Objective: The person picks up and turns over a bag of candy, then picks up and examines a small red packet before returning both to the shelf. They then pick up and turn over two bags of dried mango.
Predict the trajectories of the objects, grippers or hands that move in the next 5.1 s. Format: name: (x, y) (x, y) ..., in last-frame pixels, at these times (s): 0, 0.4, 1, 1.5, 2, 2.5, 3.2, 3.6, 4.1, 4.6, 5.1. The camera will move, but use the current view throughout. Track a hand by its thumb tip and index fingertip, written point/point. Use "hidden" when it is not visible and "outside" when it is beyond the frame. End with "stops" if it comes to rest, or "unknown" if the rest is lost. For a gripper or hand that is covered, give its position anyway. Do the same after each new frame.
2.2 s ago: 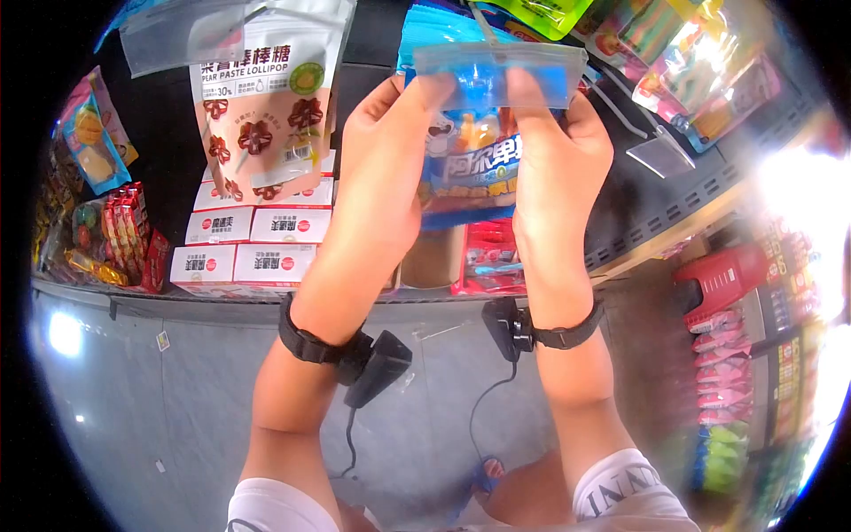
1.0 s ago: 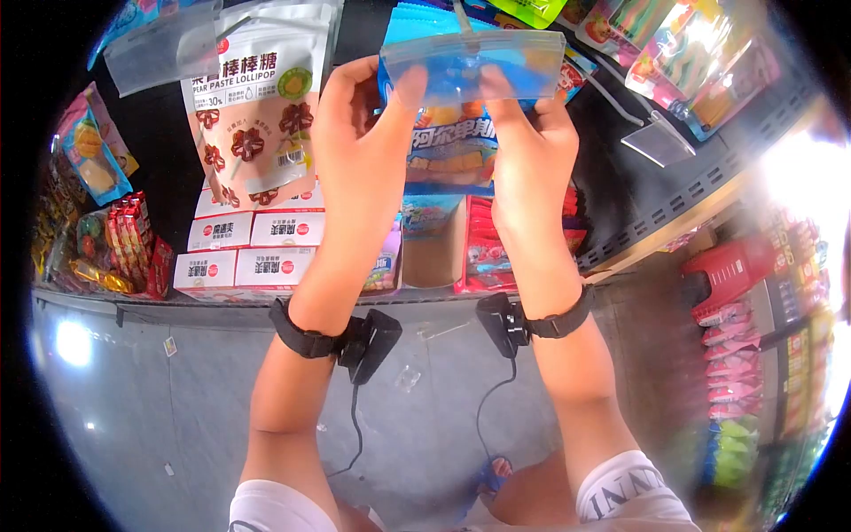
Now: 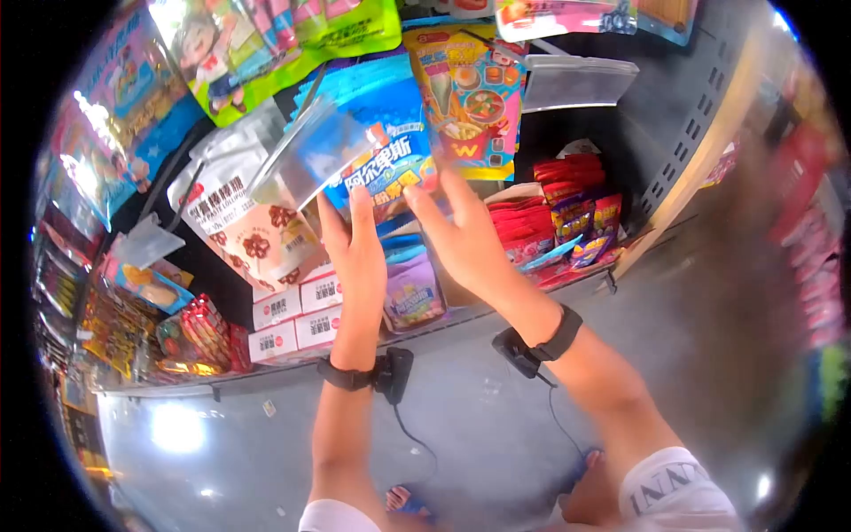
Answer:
light blue Alpenliebe candy bag: (553, 253) (553, 253) (562, 251) (526, 253) (491, 239) (513, 240) (435, 227) (369, 199) (371, 198) (376, 198) (380, 174)
left hand: (353, 187)/(341, 166) (352, 219)/(315, 231) (456, 269)/(452, 248) (432, 297)/(422, 271) (492, 245)/(475, 212) (508, 248)/(489, 225) (395, 213)/(380, 204) (301, 179)/(313, 177) (298, 171)/(310, 170) (289, 168)/(308, 160) (306, 177)/(305, 169)
right hand: (411, 196)/(427, 151) (470, 196)/(470, 179) (512, 272)/(512, 267) (536, 244)/(532, 228) (492, 216)/(501, 198) (510, 189)/(515, 186) (445, 193)/(446, 177) (359, 145)/(366, 136) (346, 148)/(355, 144) (354, 152)/(365, 155) (372, 139)/(383, 143)

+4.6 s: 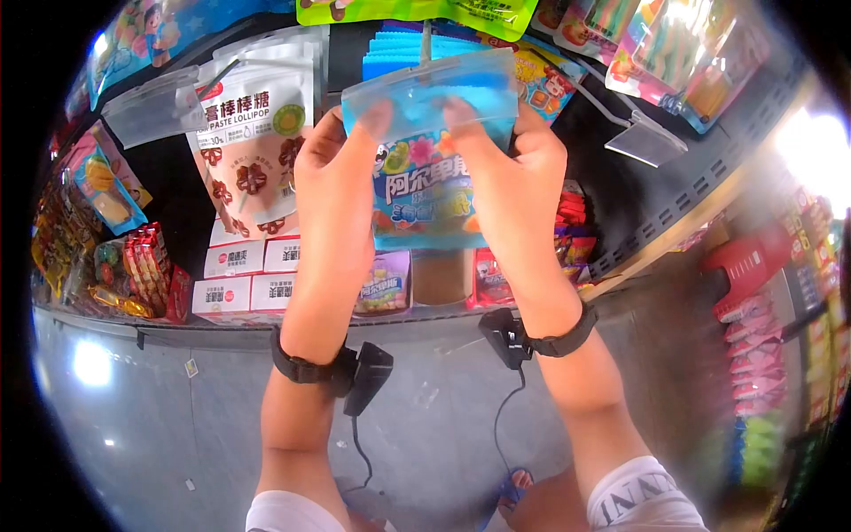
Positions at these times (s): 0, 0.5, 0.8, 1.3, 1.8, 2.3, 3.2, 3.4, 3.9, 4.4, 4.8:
light blue Alpenliebe candy bag: (427, 169) (426, 147) stops
purple Alpenliebe candy bag: (383, 283) (383, 283) (383, 283) (383, 283) (379, 284) (470, 313) (513, 224) (484, 208) (427, 162) (424, 162) (434, 156)
left hand: (377, 97)/(386, 101) (380, 116)/(367, 110) (292, 124)/(320, 145) (307, 148)/(324, 161) (261, 169)/(288, 181) (448, 159)/(460, 164) (455, 165)/(455, 171) (418, 159)/(428, 167) (367, 126)/(368, 127) (370, 122)/(365, 125) (403, 154)/(364, 121)
right hand: (453, 114)/(454, 122) (462, 110)/(460, 119) (493, 188)/(501, 183) (396, 285)/(399, 252) (398, 297)/(393, 277) (465, 280)/(472, 256) (514, 197)/(508, 184) (511, 178)/(502, 168) (474, 111)/(473, 111) (462, 104)/(464, 112) (461, 167)/(493, 128)

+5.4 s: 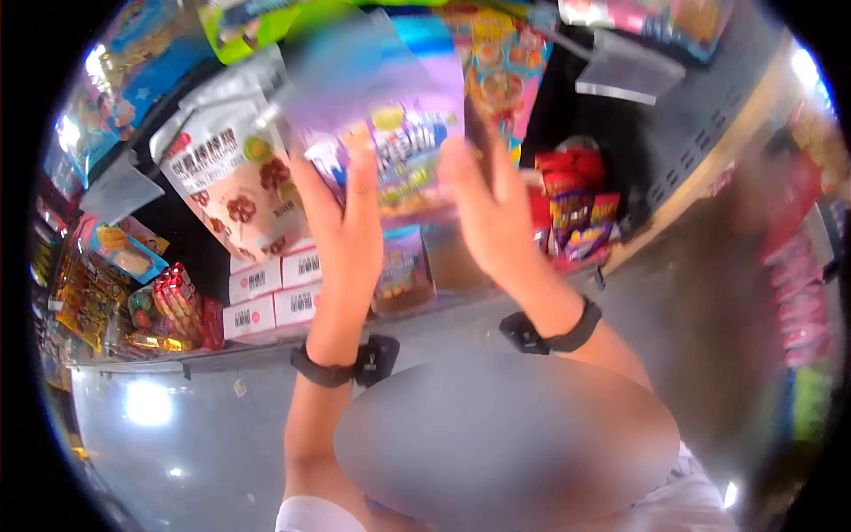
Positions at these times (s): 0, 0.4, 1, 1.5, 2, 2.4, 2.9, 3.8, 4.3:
purple Alpenliebe candy bag: (388, 144) (386, 166) stops
left hand: (352, 153)/(315, 128) (368, 491)/(319, 472) outside/(364, 529) (409, 531)/(370, 525) outside unknown
right hand: (455, 147)/(469, 112) (681, 374)/(706, 334) (657, 342)/(671, 336) (559, 245)/(553, 244) (628, 332)/(631, 350) (642, 340)/(649, 358) (640, 343)/(650, 355) (672, 384)/(686, 393) (663, 397)/(678, 404)

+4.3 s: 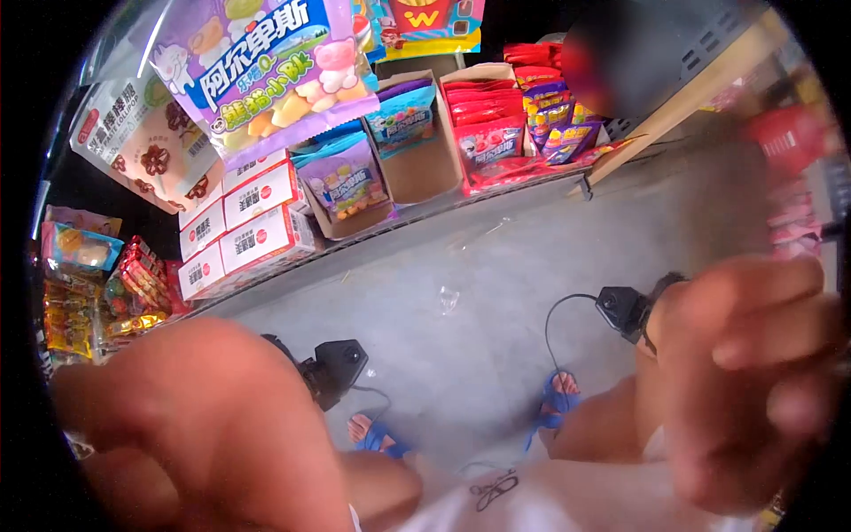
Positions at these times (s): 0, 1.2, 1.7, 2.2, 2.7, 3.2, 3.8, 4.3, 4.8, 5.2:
dark red cola candy packet: hidden (497, 179) (513, 167) (479, 117) (450, 80) (477, 72) (462, 82) (429, 89) (441, 93) (420, 101)
right hand: (698, 397)/(726, 424) (489, 192)/(485, 177) (504, 139)/(515, 137) (474, 90)/(482, 80) (437, 139)/(474, 81) (460, 112)/(477, 78) (479, 85)/(473, 75) (444, 77)/(435, 76) (466, 75)/(463, 73) (440, 103)/(440, 112)

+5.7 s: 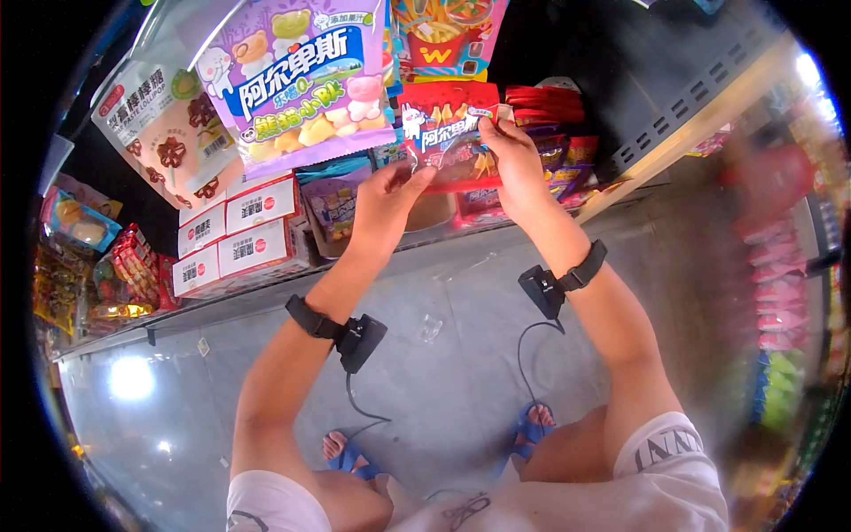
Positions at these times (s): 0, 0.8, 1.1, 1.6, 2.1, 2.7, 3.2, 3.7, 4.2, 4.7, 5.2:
dark red cola candy packet: (449, 136) (430, 144) (419, 165) (403, 161) (406, 164) (410, 162) (424, 184) stops
pink-red strawberry candy packet: hidden hidden hidden hidden hidden (483, 186) (491, 187) (457, 155) (449, 140) (449, 138) (459, 124)
left hand: (429, 171)/(425, 180) (438, 186)/(432, 188) (452, 204)/(446, 189) (400, 180)/(376, 155) (406, 173)/(384, 148) (426, 165)/(412, 143) (468, 185)/(465, 178) (446, 187)/(445, 182) (434, 163)/(440, 160) (424, 160)/(430, 160) (450, 162)/(451, 150)
right hand: (485, 118)/(468, 118) (447, 139)/(451, 133) (440, 186)/(442, 153) (433, 148)/(450, 142) (423, 143)/(441, 130) (498, 230)/(498, 199) (500, 180)/(498, 162) (494, 118)/(514, 92) (467, 154)/(467, 149) (467, 150)/(464, 143) (464, 130)/(456, 135)

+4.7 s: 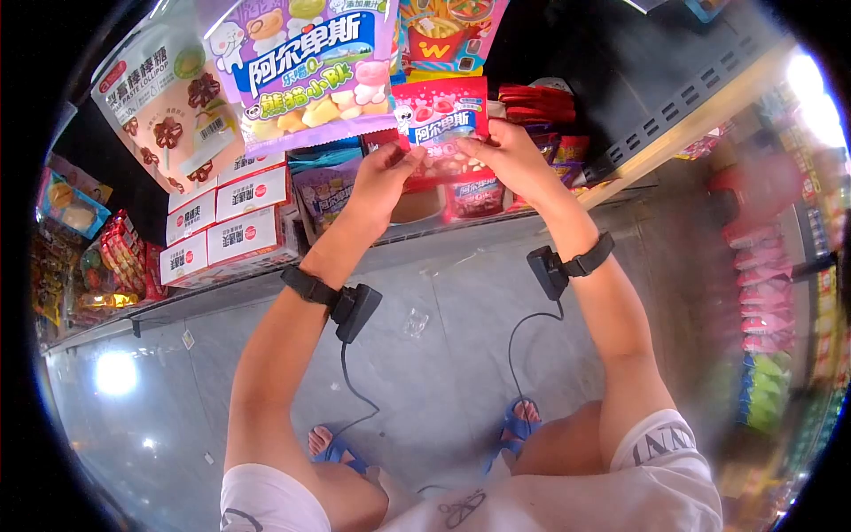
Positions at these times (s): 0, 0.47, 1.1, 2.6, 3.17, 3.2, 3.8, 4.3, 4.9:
pink-red strawberry candy packet: (443, 130) (454, 117) (459, 99) (451, 93) (445, 97) (446, 97) (445, 98) (424, 91) (445, 95)
left hand: (417, 151)/(423, 152) (444, 153)/(444, 142) (434, 143)/(433, 131) (425, 126)/(427, 126) (425, 129)/(428, 125) (425, 129)/(428, 125) (421, 130)/(423, 124) (415, 127)/(417, 125) (417, 134)/(414, 130)
right hand: (461, 142)/(457, 136) (459, 122)/(450, 127) (478, 104)/(470, 100) (462, 123)/(454, 114) (455, 128)/(446, 119) (455, 128)/(446, 119) (451, 129)/(443, 122) (447, 126)/(446, 122) (464, 116)/(455, 111)

